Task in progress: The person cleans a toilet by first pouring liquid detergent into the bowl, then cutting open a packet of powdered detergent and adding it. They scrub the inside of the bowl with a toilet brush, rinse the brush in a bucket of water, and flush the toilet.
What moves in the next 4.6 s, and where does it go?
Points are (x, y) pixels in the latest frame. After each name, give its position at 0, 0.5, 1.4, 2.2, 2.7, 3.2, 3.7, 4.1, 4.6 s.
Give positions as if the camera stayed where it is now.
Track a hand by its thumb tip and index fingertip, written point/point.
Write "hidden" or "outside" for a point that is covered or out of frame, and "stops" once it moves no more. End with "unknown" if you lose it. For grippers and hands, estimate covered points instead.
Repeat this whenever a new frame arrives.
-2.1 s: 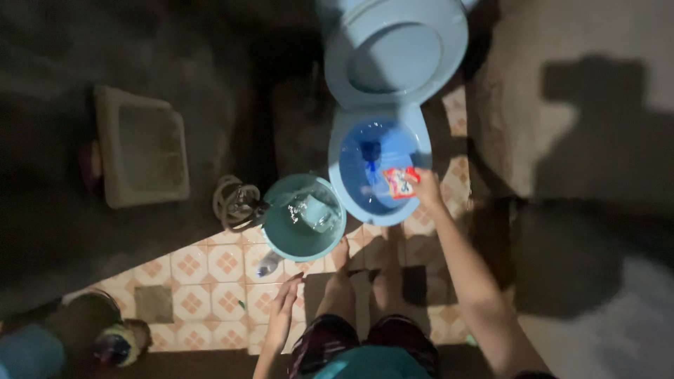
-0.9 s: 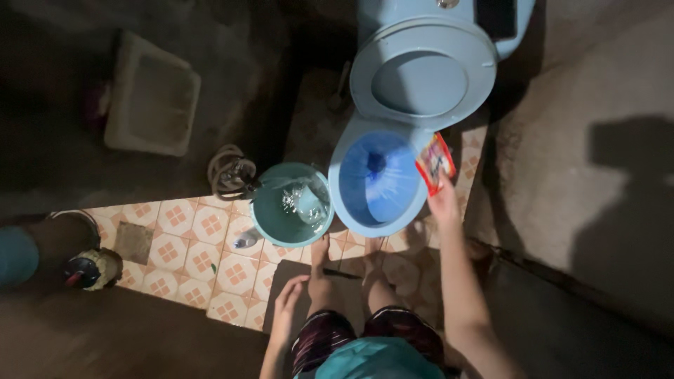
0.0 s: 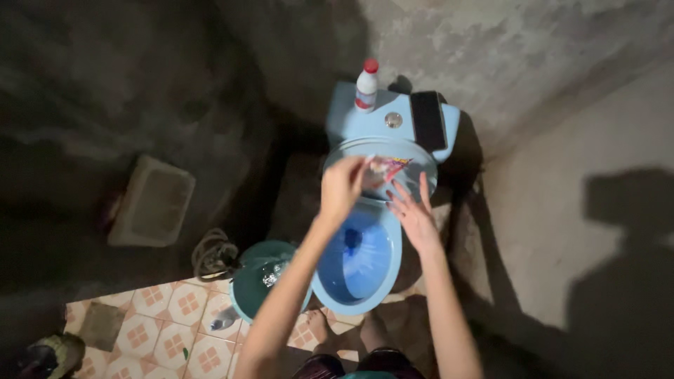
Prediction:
red and white Surf detergent packet: (386, 171) (355, 103) (354, 128) (354, 128) (354, 128) (354, 128) (354, 128) (354, 128) hidden
cream-handled toilet brush: hidden hidden hidden hidden hidden hidden (328, 225) (339, 235) (375, 281)
left hand: (364, 165)/(364, 160) (340, 100)/(341, 101) (308, 185)/(310, 185) (242, 316)/(246, 306) (274, 263)/(273, 251) (305, 248)/(305, 239) (289, 259)/(291, 250) (309, 272)/(301, 255) (380, 327)/(378, 310)
right hand: (411, 199)/(422, 173) (411, 183)/(405, 171) (351, 192)/(339, 194) (266, 294)/(258, 299) (317, 216)/(317, 213) (323, 211)/(325, 209) (323, 211)/(325, 212) (358, 255)/(358, 244) (378, 303)/(380, 295)

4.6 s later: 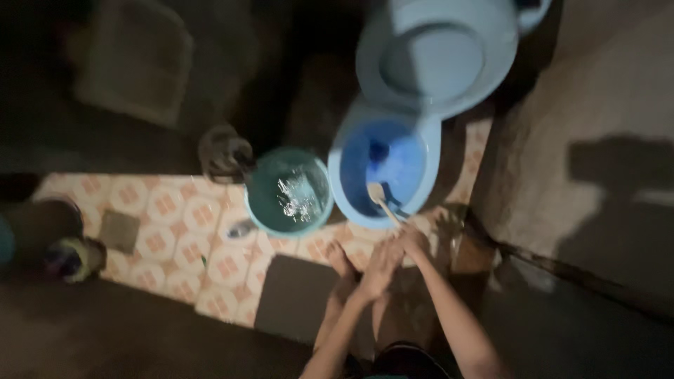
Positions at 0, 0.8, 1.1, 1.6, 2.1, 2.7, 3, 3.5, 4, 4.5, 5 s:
cream-handled toilet brush: (388, 208) (341, 205) (344, 188) (351, 183) (358, 180) (367, 182) (359, 205) (396, 226) (376, 212) (388, 190) (422, 164)
left hand: (396, 261)/(393, 243) (370, 229)/(362, 218) (359, 242)/(350, 227) (354, 241)/(347, 227) (353, 246)/(348, 233) (352, 246)/(349, 234) (351, 250)/(350, 236) (348, 252)/(346, 237) (346, 259)/(344, 244) stops
right hand: (392, 233)/(394, 225) (368, 233)/(363, 234) (360, 213)/(358, 210) (365, 214)/(363, 206) (360, 203)/(359, 196) (371, 199)/(368, 197) (371, 234)/(368, 225) (416, 242)/(422, 243) (392, 227)/(386, 223) (395, 199)/(395, 200) (444, 188)/(447, 190)

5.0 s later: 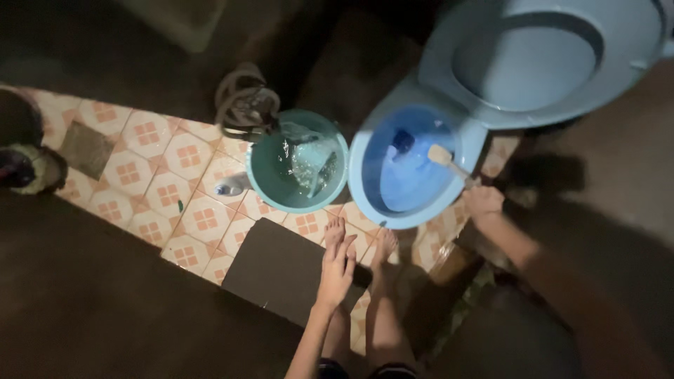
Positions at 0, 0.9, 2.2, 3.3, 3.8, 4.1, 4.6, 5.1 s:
cream-handled toilet brush: (456, 168) (408, 173) (397, 159) (424, 217) (452, 158) (433, 156) (445, 161) (444, 206)
left hand: (351, 251)/(353, 237) (348, 249)/(345, 229) (356, 245)/(355, 226) (361, 253)/(364, 231) (348, 242)/(351, 222) (351, 244)/(356, 224) (358, 242)/(363, 223) (360, 242)/(365, 223)
right hand: (472, 201)/(474, 204) (416, 189)/(420, 189) (403, 175)/(400, 176) (441, 242)/(445, 240) (475, 189)/(472, 189) (455, 178)/(453, 178) (473, 185)/(466, 176) (464, 235)/(468, 242)

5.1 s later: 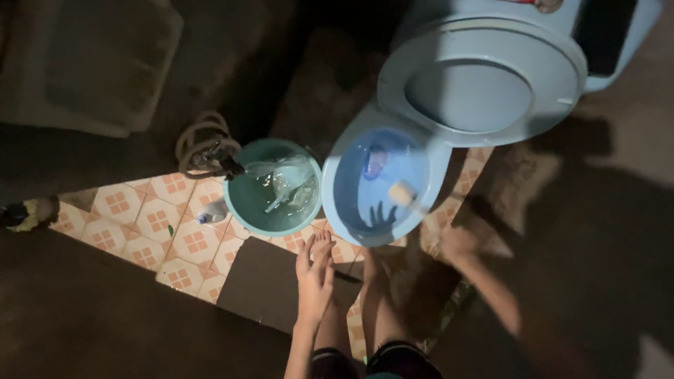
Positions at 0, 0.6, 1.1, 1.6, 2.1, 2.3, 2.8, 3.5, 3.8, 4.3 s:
cream-handled toilet brush: (418, 208) (404, 198) (397, 168) (379, 165) (372, 151) (383, 154) (377, 170) (396, 168) (404, 162) (394, 158)
left hand: (329, 264)/(332, 245) (332, 264)/(333, 246) (333, 262)/(334, 242) (329, 254)/(328, 235) (331, 253)/(331, 235) (329, 260)/(329, 237) (348, 252)/(350, 236) (329, 256)/(333, 240) (330, 257)/(333, 239) (333, 263)/(336, 248)
right hand: (440, 234)/(445, 240) (423, 211)/(425, 213) (413, 183)/(413, 186) (385, 176)/(385, 178) (377, 158)/(380, 170) (387, 161)/(385, 167) (385, 189)/(384, 189) (412, 180)/(416, 184) (428, 184)/(428, 186) (391, 172)/(397, 174)

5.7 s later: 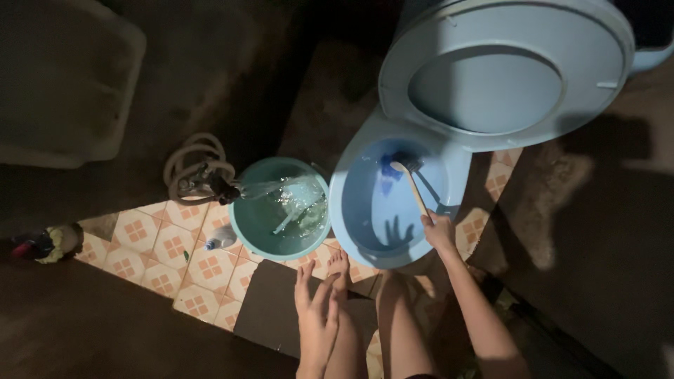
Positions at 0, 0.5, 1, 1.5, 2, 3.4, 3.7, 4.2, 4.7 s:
cream-handled toilet brush: (413, 189) (393, 177) (388, 170) (403, 197) (407, 176) (421, 170) (384, 182) (400, 159) (420, 167)
left hand: (332, 296)/(336, 275) (332, 296)/(336, 278) (333, 299)/(336, 279) (351, 248)/(349, 235) (387, 233)/(384, 216) (342, 246)/(337, 227) (343, 254)/(339, 234) (336, 262)/(330, 241) (332, 261)/(327, 244)
right hand: (420, 211)/(423, 205) (402, 195)/(401, 198) (395, 178)/(396, 180) (410, 207)/(408, 214) (421, 199)/(419, 187) (424, 191)/(426, 204) (400, 208)/(397, 214) (426, 172)/(431, 173) (444, 183)/(445, 184)

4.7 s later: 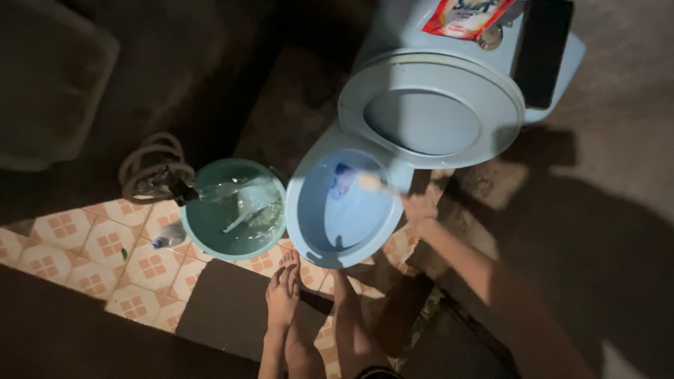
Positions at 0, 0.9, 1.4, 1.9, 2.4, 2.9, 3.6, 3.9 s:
cream-handled toilet brush: (386, 188) (323, 205) (320, 219) (328, 234) (357, 243) (336, 229) (350, 200) (352, 203)
right hand: (408, 204)/(409, 205) (333, 223)/(333, 237) (328, 239)/(326, 234) (341, 259)/(339, 253) (379, 265)/(382, 268) (351, 247)/(349, 242) (364, 216)/(364, 215) (363, 221)/(359, 219)

